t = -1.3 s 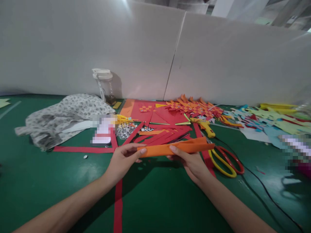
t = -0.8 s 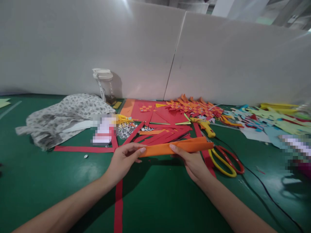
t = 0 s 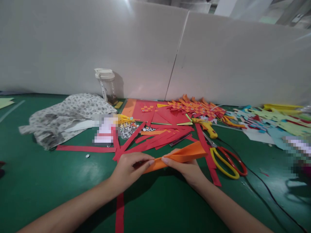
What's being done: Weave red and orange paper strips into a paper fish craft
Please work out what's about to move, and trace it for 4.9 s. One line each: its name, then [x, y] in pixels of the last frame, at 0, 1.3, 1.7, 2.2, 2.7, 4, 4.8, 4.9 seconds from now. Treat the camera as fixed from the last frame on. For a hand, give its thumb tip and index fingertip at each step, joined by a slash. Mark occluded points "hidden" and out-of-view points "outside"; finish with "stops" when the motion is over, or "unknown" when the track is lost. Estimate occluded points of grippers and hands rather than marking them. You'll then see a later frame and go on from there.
folded orange paper strip: [175, 159] [181, 151] [174, 160] [169, 165] [171, 160] [175, 157] [171, 162] [171, 161]
left hand: [152, 161]/[155, 161] [153, 162]/[155, 168] [156, 171]/[151, 180] [160, 177]/[149, 186] [160, 180]/[152, 183] [160, 181]/[147, 183] [161, 186]/[159, 188] [162, 184]/[157, 187]
right hand: [164, 159]/[165, 157] [171, 151]/[177, 146] [163, 161]/[168, 155] [157, 167]/[162, 161] [164, 159]/[169, 152] [166, 155]/[172, 150] [161, 162]/[166, 156] [161, 162]/[166, 156]

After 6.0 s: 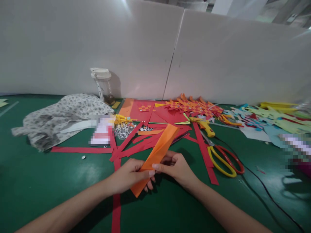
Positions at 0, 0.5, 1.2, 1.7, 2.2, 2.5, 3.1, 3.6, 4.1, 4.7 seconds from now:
folded orange paper strip: [155, 158] [157, 156] [161, 153] [160, 152] [157, 151] [151, 151] [145, 152] [144, 152] [140, 152] [148, 151]
left hand: [157, 173]/[153, 180] [154, 171]/[149, 179] [150, 161]/[142, 177] [149, 160]/[139, 174] [143, 153]/[135, 165] [139, 149]/[133, 155] [155, 145]/[152, 147] [154, 146]/[150, 150] [153, 144]/[149, 148] [156, 150]/[148, 149]
right hand: [154, 168]/[153, 161] [160, 158]/[159, 152] [166, 146]/[164, 153] [168, 143]/[165, 153] [172, 142]/[173, 142] [168, 142]/[173, 146] [168, 142]/[174, 146] [163, 151]/[172, 147] [166, 147]/[167, 143] [166, 149]/[168, 145]

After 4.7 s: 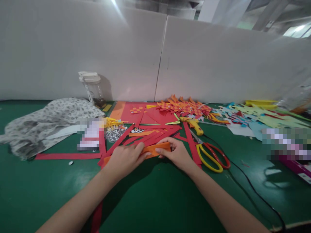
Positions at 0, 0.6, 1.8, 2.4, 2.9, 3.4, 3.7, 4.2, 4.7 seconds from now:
folded orange paper strip: [138, 153] [152, 154] [149, 146] [151, 158] [152, 156] [149, 154] stops
left hand: [146, 152]/[138, 151] [150, 153]/[144, 158] [146, 147]/[141, 152] [149, 158]/[144, 158] [148, 155]/[143, 155] [136, 150]/[143, 150] [133, 154]/[140, 155] [133, 157]/[140, 154] [137, 158]/[140, 154]
right hand: [155, 151]/[158, 146] [151, 155]/[155, 174] unknown

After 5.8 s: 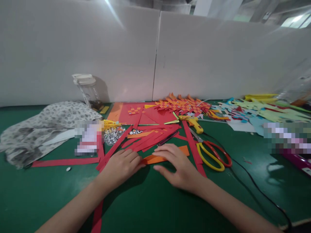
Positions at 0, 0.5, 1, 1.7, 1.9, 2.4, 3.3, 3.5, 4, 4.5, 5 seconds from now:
folded orange paper strip: [155, 158] [156, 157] [157, 155] [156, 161] [157, 161] [152, 153] [155, 156] [155, 155] [154, 156] [154, 159] [158, 158]
left hand: [145, 164]/[140, 163] [144, 164]/[139, 163] [144, 163]/[139, 164] [138, 157]/[136, 159] [140, 162]/[139, 160] [130, 155]/[131, 156] [139, 162]/[141, 161] [138, 160]/[139, 161] [135, 155]/[136, 156] [138, 161]/[138, 162] [140, 165]/[140, 162]

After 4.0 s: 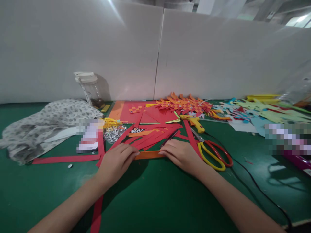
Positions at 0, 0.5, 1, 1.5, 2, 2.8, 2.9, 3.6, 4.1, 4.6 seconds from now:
folded orange paper strip: [155, 155] [155, 158] [159, 157] [162, 160] [159, 159] [159, 159] [158, 159] [151, 157] [150, 158] [153, 157]
left hand: [136, 153]/[137, 155] [139, 160]/[139, 160] [141, 163]/[141, 160] [143, 162]/[144, 160] [141, 159]/[143, 159] [142, 164]/[141, 164] [141, 165]/[139, 164] [136, 157]/[136, 152] [140, 161]/[143, 156] [142, 161]/[143, 159]
right hand: [161, 152]/[161, 153] [165, 151]/[162, 152] [168, 151]/[166, 150] [153, 170]/[157, 164] [155, 169]/[158, 163] [154, 168]/[160, 163] [154, 169]/[160, 163] [155, 167]/[160, 160] [155, 164]/[158, 162] [157, 159]/[157, 156]

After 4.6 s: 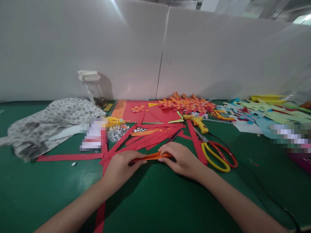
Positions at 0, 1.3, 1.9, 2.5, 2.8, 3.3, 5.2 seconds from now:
folded orange paper strip: [156, 156] [161, 155] [173, 153] [173, 155] [172, 154] [173, 157] [159, 150]
left hand: [145, 161]/[146, 159] [146, 158]/[147, 159] [147, 159]/[148, 160] [148, 161]/[148, 162] [144, 159]/[145, 161] [146, 163]/[145, 165] [140, 157]/[140, 159]
right hand: [161, 159]/[160, 156] [162, 156]/[161, 156] [160, 156]/[160, 157] [158, 159]/[157, 161] [155, 161]/[155, 160] [157, 157]/[154, 157] unknown

